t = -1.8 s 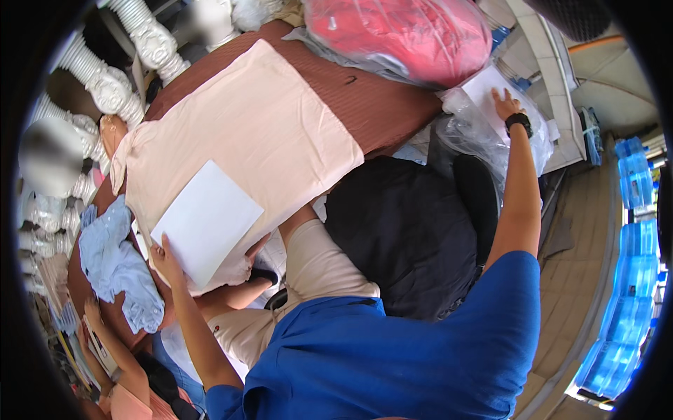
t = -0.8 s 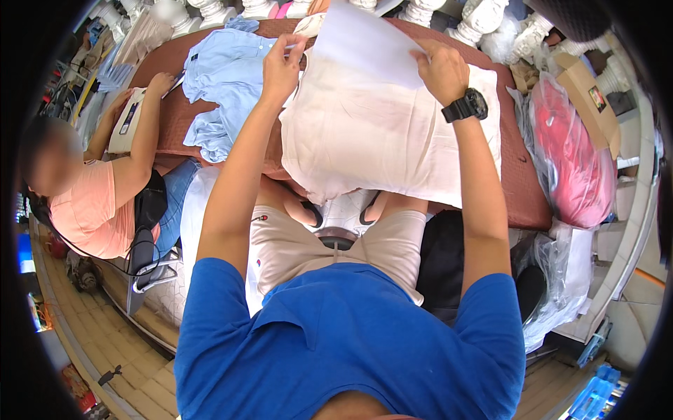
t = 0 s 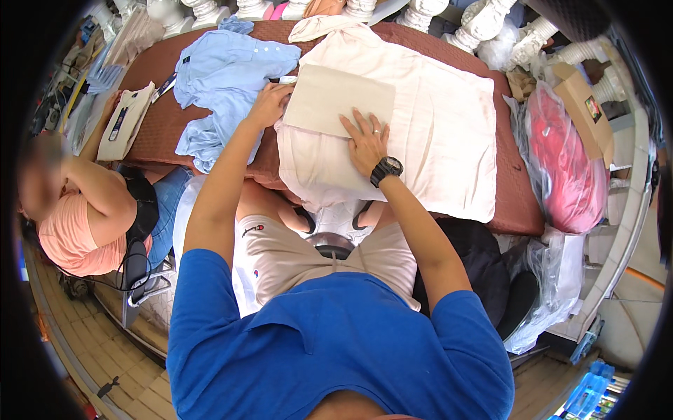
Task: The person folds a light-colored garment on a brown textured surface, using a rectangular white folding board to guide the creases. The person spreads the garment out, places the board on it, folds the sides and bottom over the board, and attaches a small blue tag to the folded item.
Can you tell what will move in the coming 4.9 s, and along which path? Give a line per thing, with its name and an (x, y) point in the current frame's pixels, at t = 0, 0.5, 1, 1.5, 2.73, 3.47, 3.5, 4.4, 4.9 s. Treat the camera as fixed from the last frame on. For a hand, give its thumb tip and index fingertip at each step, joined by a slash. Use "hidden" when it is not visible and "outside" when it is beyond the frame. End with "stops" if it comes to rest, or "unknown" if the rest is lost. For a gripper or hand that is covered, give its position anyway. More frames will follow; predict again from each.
left hand: (291, 99)/(297, 88) (297, 99)/(292, 90) (299, 99)/(292, 89) (298, 99)/(292, 90) (314, 107)/(321, 91) (333, 122)/(338, 106) (333, 122)/(338, 106) (328, 103)/(328, 98) (326, 101)/(319, 94)
right hand: (354, 140)/(344, 116) (354, 137)/(346, 115) (351, 111)/(355, 92) (357, 112)/(355, 95) (357, 117)/(357, 97) (316, 227)/(317, 216) (316, 227)/(322, 214) (344, 140)/(336, 138) (383, 145)/(397, 128)

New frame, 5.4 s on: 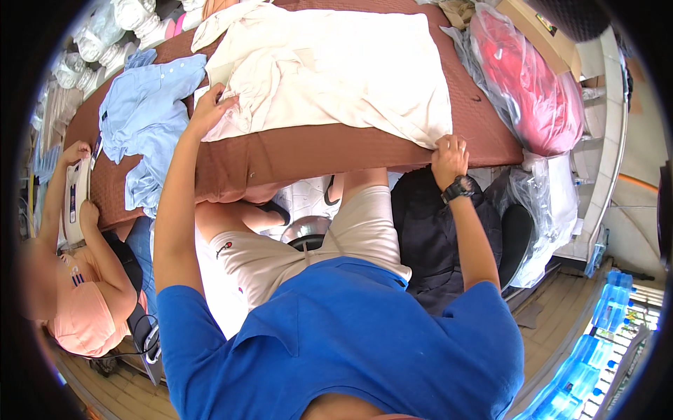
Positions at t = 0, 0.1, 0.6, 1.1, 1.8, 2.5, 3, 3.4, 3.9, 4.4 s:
pale pink long-sleeved shirt: (331, 71) (328, 71) (327, 67) (325, 69) (315, 68) (308, 68) (319, 71) (319, 70) (319, 75) (317, 76)
left hand: (236, 96)/(229, 96) (235, 96)/(227, 95) (226, 94)/(218, 92) (229, 94)/(220, 95) (225, 97)/(215, 93) (227, 100)/(232, 88) (225, 99)/(222, 91) (231, 96)/(232, 95) (288, 71)/(264, 53) (285, 73)/(264, 59)
right hand: (439, 150)/(442, 140) (445, 135)/(448, 128) (442, 89)/(446, 91) (444, 103)/(452, 96) (296, 81)/(293, 61) outside (377, 80)/(375, 71) (356, 73)/(354, 66) (291, 37)/(291, 28) (285, 34)/(285, 25)

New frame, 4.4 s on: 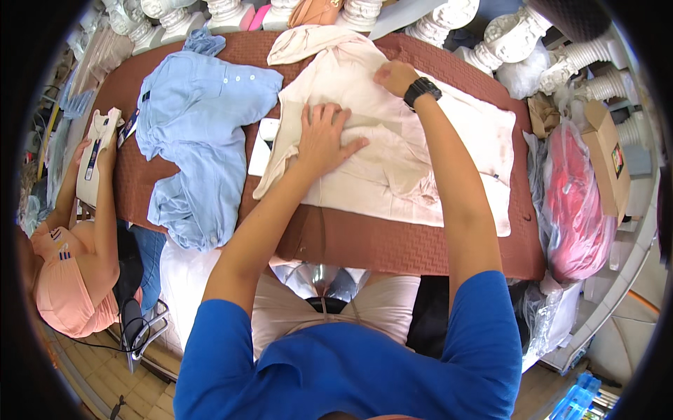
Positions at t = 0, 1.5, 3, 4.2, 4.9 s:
pale pink long-sleeved shirt: (389, 139) (407, 167) (391, 163) (386, 161) (414, 180)
left hand: (367, 141)/(348, 111) (330, 148)/(331, 122) (302, 105)/(294, 88) (279, 96)/(276, 86) (285, 189)/(302, 172)
right hand: (374, 82)/(376, 70) (528, 170)/(529, 163) (432, 179)/(434, 162) (494, 169)/(498, 153) (462, 200)/(460, 196)

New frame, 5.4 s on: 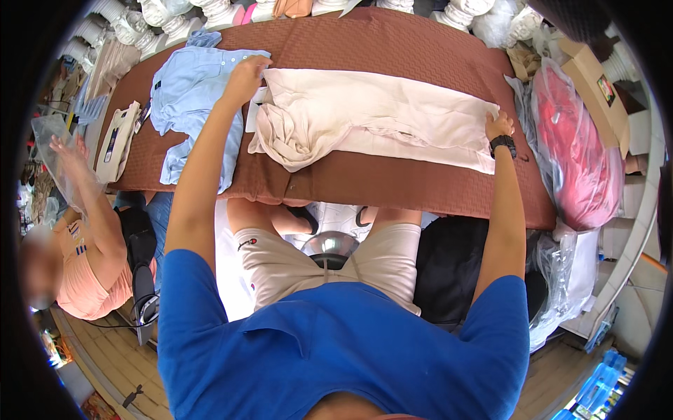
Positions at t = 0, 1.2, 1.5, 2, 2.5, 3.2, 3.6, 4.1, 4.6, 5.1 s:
left hand: (264, 68)/(269, 60) (287, 76)/(274, 69) (291, 85)/(289, 67) (245, 129)/(256, 115) (272, 115)/(281, 93) (283, 111)/(281, 93) (331, 112)/(324, 85) (280, 79)/(278, 71) (286, 71)/(276, 68) (251, 134)/(247, 129)
right hand: (487, 112)/(500, 111) (462, 108)/(469, 95) (453, 101)/(461, 84) (292, 161)/(291, 106) (330, 41)/(338, 36) (433, 96)/(440, 83) (365, 109)/(379, 86) (380, 106)/(399, 87) (359, 101)/(374, 80) unknown

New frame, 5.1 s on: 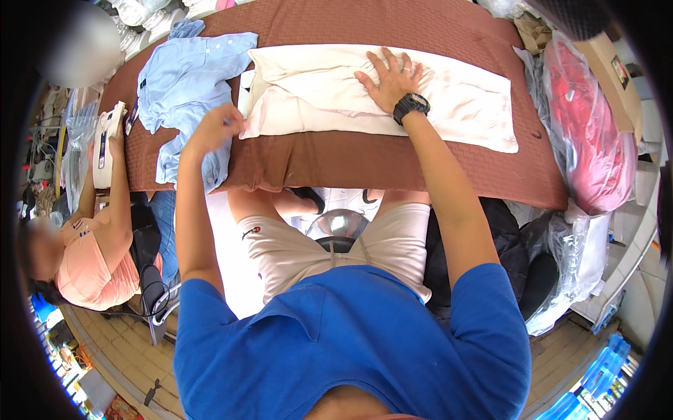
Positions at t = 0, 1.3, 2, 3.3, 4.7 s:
pale pink long-sleeved shirt: (379, 91) (374, 89) (375, 91) (400, 94) (374, 87)
left hand: (244, 119)/(239, 115) (237, 101)/(234, 97) (233, 126)/(231, 110) (454, 117)/(452, 110) (453, 118)/(452, 87)

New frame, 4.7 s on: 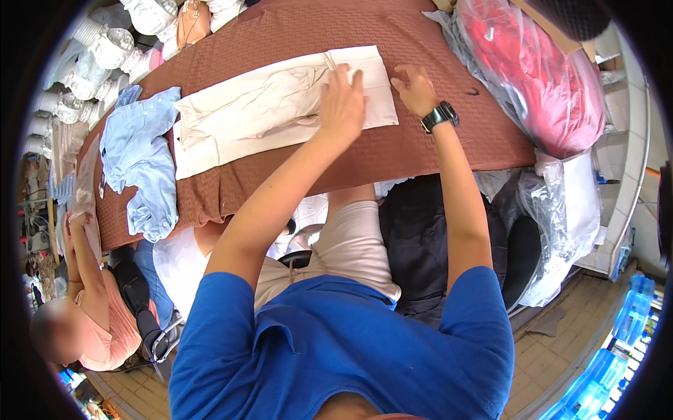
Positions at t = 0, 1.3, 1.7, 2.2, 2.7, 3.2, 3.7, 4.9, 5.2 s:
pale pink long-sleeved shirt: (284, 103) (287, 103) (264, 112) (265, 112) (273, 104) (320, 104) (335, 98) (323, 105) (319, 103)
left hand: (369, 105)/(358, 76) (367, 83)/(371, 76) (235, 140)/(234, 131) (243, 133)/(225, 132) (318, 86)/(310, 70) (420, 135)/(427, 121) (437, 118)/(435, 105) (384, 102)/(384, 77) (376, 71)/(369, 59)
right hand: (393, 80)/(398, 68) (361, 20)/(371, 14) (217, 87)/(229, 78) (239, 80)/(228, 78) (329, 17)/(324, 17) (424, 61)/(430, 61) (418, 67)/(434, 52) (421, 74)/(432, 69) (402, 59)/(415, 55)

